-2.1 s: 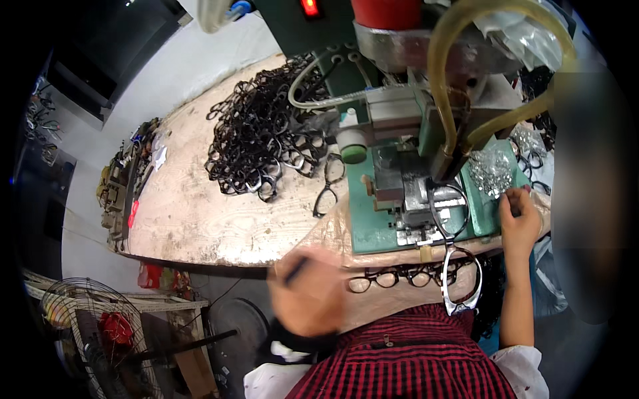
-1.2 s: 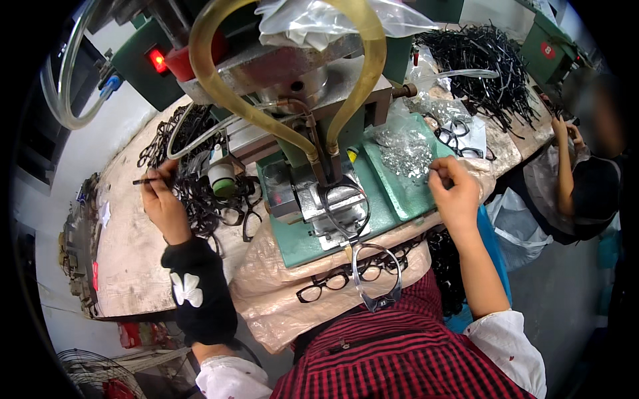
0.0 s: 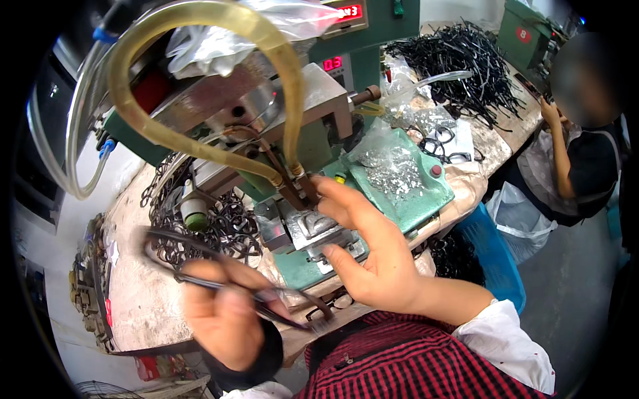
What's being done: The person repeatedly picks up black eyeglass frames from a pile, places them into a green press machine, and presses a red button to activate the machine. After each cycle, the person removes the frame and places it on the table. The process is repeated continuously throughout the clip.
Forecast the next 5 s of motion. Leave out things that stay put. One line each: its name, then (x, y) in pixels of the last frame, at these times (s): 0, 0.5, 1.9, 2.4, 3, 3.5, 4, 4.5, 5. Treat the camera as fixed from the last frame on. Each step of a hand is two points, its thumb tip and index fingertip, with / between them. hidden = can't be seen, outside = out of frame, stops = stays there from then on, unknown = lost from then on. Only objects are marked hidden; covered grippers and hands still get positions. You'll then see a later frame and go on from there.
black eyeglass frame: (235, 284) (343, 265) (344, 265) hidden hidden hidden hidden hidden hidden
black eyeglass frame: hidden hidden (204, 235) (188, 236) (347, 265) stops
left hand: (237, 281)/(239, 263) (330, 253)/(354, 258) (205, 230)/(201, 231) (168, 244)/(159, 232) (341, 281)/(344, 286) (339, 274)/(346, 274) (165, 293)/(157, 282) (215, 221)/(210, 225) (205, 265)/(199, 259)
right hand: (332, 236)/(330, 173) (429, 178)/(433, 157) (347, 201)/(346, 178) (313, 211)/(319, 171) (407, 205)/(398, 189) (410, 201)/(414, 196) (405, 180)/(402, 170) (428, 209)/(427, 203) (328, 205)/(331, 169)

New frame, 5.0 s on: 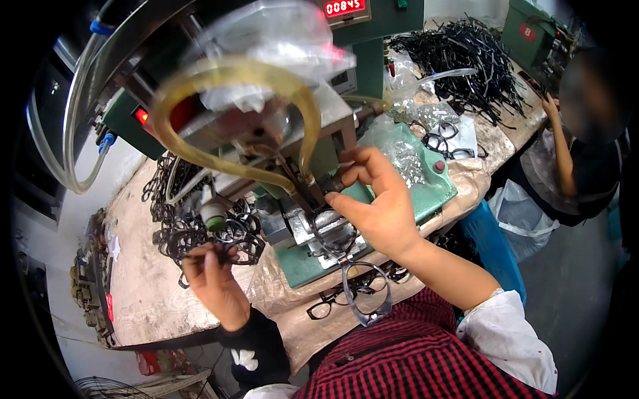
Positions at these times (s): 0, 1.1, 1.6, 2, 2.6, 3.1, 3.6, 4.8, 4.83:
black eyeglass frame: (215, 249) (348, 258) (346, 260) (346, 260) (346, 260) hidden hidden hidden hidden
black eyeglass frame: hidden hidden hidden hidden (228, 242) (183, 234) (192, 311) (352, 262) (349, 260)
left hand: (206, 257)/(200, 250) (341, 268)/(348, 270) (283, 311)/(273, 298) (218, 212)/(210, 221) (217, 237)/(213, 235) (171, 255)/(158, 238) (179, 323)/(165, 306) (343, 279)/(347, 280) (344, 276)/(347, 278)
right hand: (332, 197)/(336, 161) (413, 189)/(417, 178) (414, 188)/(416, 183) (417, 180)/(415, 174) (342, 192)/(341, 180) (317, 215)/(322, 168) (316, 207)/(329, 158) (408, 159)/(408, 125) (422, 155)/(425, 125)

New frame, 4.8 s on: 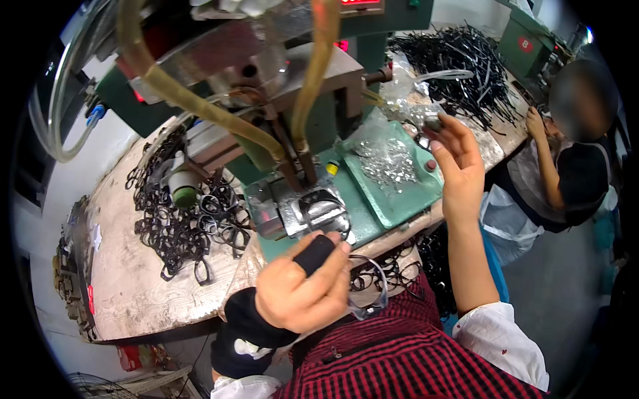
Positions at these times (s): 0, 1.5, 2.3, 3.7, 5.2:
black eyeglass frame: hidden (190, 218) (319, 291) (348, 249) hidden
left hand: (338, 268)/(342, 270) (190, 225)/(188, 215) (301, 264)/(324, 262) (206, 210)/(203, 219) (177, 269)/(146, 252)
right hand: (418, 152)/(422, 124) (378, 191)/(374, 176) (347, 198)/(342, 147) (431, 196)/(430, 189) (308, 198)/(328, 145)

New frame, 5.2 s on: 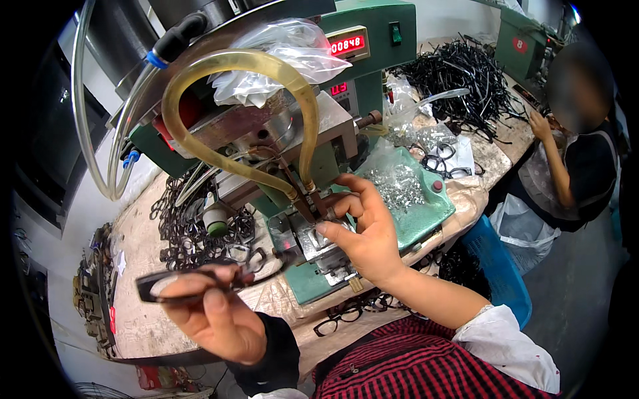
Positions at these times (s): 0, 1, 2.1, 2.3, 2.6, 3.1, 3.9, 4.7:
black eyeglass frame: (220, 279) (221, 224) (354, 272) (354, 274) (354, 274) (354, 274) hidden hidden
black eyeglass frame: hidden hidden hidden hidden hidden (218, 231) (210, 344) (268, 309)
left hand: (209, 290)/(183, 277) (206, 237)/(184, 219) (359, 306)/(356, 294) (269, 326)/(257, 312) (220, 211)/(212, 207) (219, 229)/(223, 231) (215, 345)/(183, 320) (287, 294)/(276, 293)
right hand: (321, 228)/(336, 180) (319, 225)/(326, 177) (412, 210)/(414, 206) (420, 205)/(420, 202) (410, 194)/(409, 189) (407, 207)/(405, 201) (329, 224)/(337, 191) (348, 246)/(337, 198)

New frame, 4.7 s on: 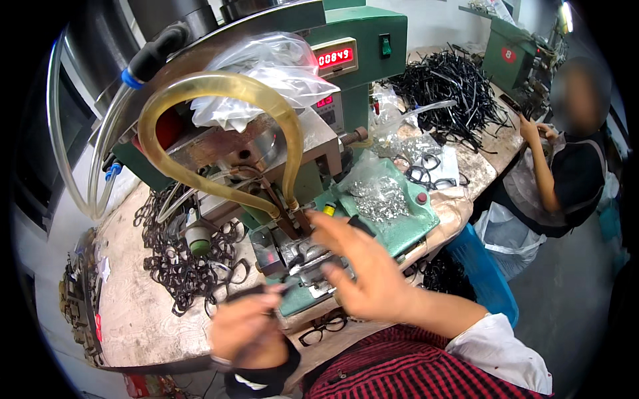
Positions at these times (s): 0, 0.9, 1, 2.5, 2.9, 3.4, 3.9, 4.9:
black eyeglass frame: (255, 324) (345, 290) (344, 286) hidden hidden hidden hidden hidden
black eyeglass frame: hidden hidden hidden (205, 270) (338, 287) (338, 287) (340, 292) (340, 292)
left hand: (273, 309)/(262, 308) (341, 309)/(343, 302) (325, 332)/(323, 325) (185, 258)/(193, 259) (334, 303)/(338, 304) (341, 303)/(342, 301) (183, 281)/(177, 276) (189, 294)/(182, 288)
right hand: (334, 260)/(323, 212) (395, 225)/(399, 221) (402, 222)/(406, 219) (318, 257)/(316, 212) (389, 220)/(386, 208) (390, 226)/(392, 221) (386, 211)/(385, 203) (317, 236)/(317, 201)

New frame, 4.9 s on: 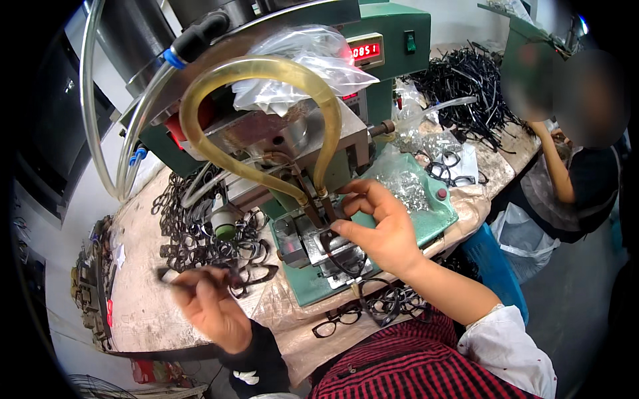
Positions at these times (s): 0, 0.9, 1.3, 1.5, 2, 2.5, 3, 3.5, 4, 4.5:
black eyeglass frame: (220, 279) (302, 291) (360, 279) (361, 276) (360, 279) (360, 279) (360, 279) hidden hidden hidden
black eyeglass frame: hidden hidden hidden hidden hidden hidden (187, 280) (344, 280) (355, 276) (368, 276)
left hand: (208, 280)/(201, 274) (290, 296)/(286, 295) (354, 291)/(360, 288) (355, 288)/(360, 286) (189, 328)/(165, 316) (236, 258)/(234, 251) (186, 289)/(187, 276) (343, 295)/(341, 292) (363, 291)/(359, 286) (223, 303)/(217, 295)
right hand: (338, 226)/(339, 192) (345, 253)/(337, 200) (433, 198)/(422, 185) (424, 217)/(423, 211) (421, 215)/(419, 209) (437, 229)/(435, 221) (345, 222)/(346, 194) (399, 224)/(389, 204) (420, 221)/(422, 214) (418, 211)/(417, 206)

